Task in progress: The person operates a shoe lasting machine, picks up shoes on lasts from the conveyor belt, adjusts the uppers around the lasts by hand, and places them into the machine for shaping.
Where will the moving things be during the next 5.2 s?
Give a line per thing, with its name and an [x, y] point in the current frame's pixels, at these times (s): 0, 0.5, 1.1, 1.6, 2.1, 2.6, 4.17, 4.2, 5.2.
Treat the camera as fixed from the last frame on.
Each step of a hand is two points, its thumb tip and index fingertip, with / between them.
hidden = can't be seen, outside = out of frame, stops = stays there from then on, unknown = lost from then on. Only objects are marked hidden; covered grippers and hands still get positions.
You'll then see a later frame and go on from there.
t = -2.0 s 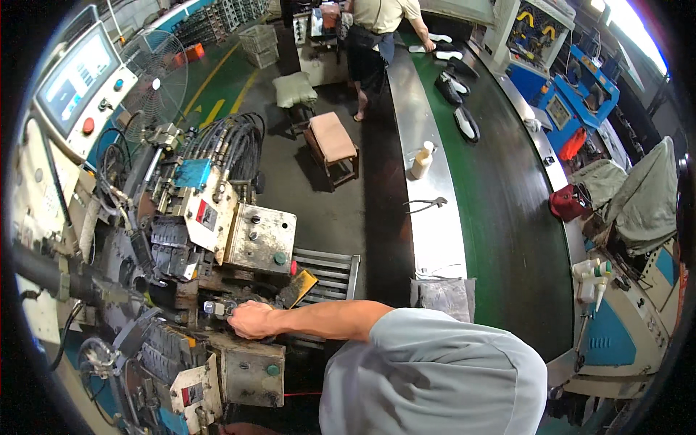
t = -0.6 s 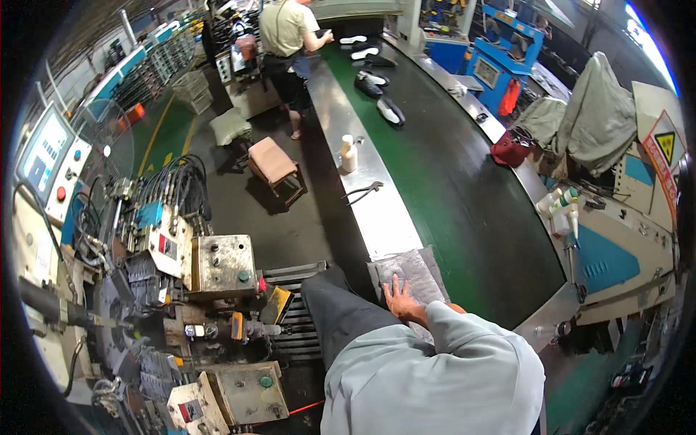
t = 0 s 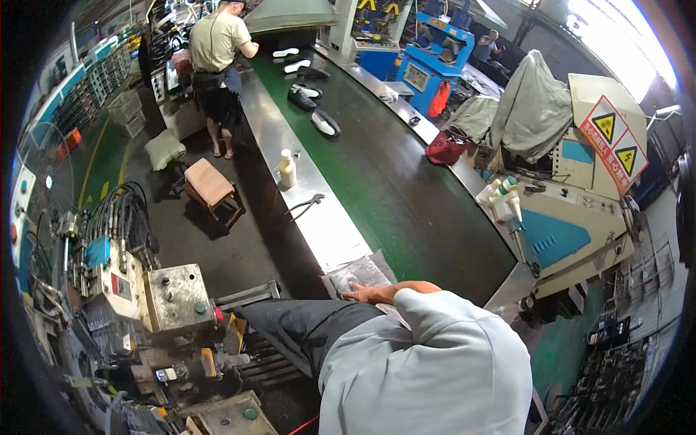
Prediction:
black shoe on a last with white insole: [325, 124] [325, 124] [325, 124] [325, 124] [325, 124] [325, 124] [335, 134] [333, 134] [362, 194]
left hand: outside outside outside outside outside outside [292, 350]/[291, 349] [295, 354]/[293, 353] [287, 338]/[286, 335]
right hand: [352, 310]/[341, 296] [358, 294]/[362, 291] [349, 304]/[357, 293] [348, 301]/[358, 293] [345, 279]/[353, 276] [359, 271]/[367, 268] [343, 150]/[351, 149] [340, 148]/[348, 147] [379, 223]/[383, 211]

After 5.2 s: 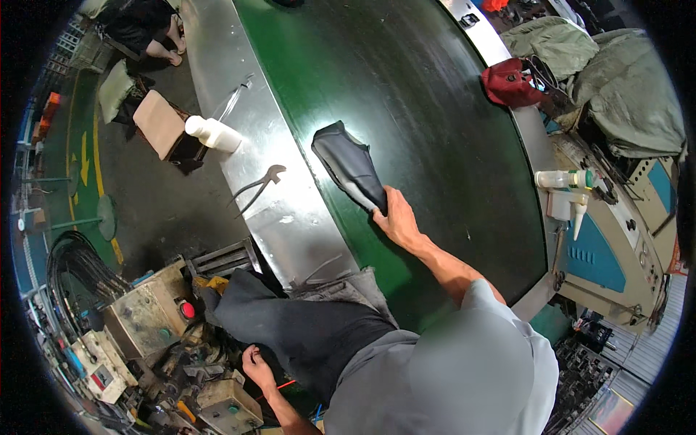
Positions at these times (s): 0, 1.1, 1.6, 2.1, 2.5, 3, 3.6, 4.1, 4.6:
black shoe on a last with white insole: [349, 166] [256, 384] [275, 411] [268, 412] [268, 414] [265, 418] outside [253, 430] [263, 383]
left hand: [255, 355]/[255, 348] [265, 381]/[249, 372] [245, 407]/[231, 402] [245, 406]/[229, 398] [248, 408]/[235, 395] [251, 406]/[239, 402] outside/[243, 434] [275, 427]/[236, 424] [275, 379]/[258, 366]
right hand: [376, 211]/[386, 187] [264, 372]/[263, 344] [284, 383]/[272, 371] [262, 404]/[230, 377] [261, 404]/[235, 385] [266, 404]/[238, 385] [287, 381]/[243, 409] [279, 385]/[236, 399] [280, 363]/[260, 341]

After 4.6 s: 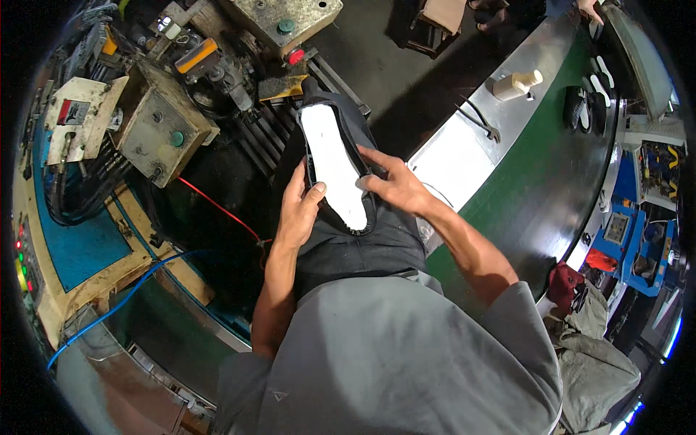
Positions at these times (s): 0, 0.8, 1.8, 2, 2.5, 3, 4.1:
black shoe on a last with white insole: [336, 166] [331, 152] [156, 20] [157, 26] stops
left hand: [324, 182]/[317, 154] [298, 113]/[289, 97] [94, 171]/[84, 163] [94, 174]/[82, 163] [93, 173]/[84, 166] [93, 172]/[84, 166] [92, 178]/[85, 170]
right hand: [364, 183]/[362, 151] [359, 214]/[335, 190] [182, 69]/[152, 43] [178, 70]/[153, 45] [189, 77]/[158, 46] [186, 78]/[155, 54] [186, 71]/[153, 56]

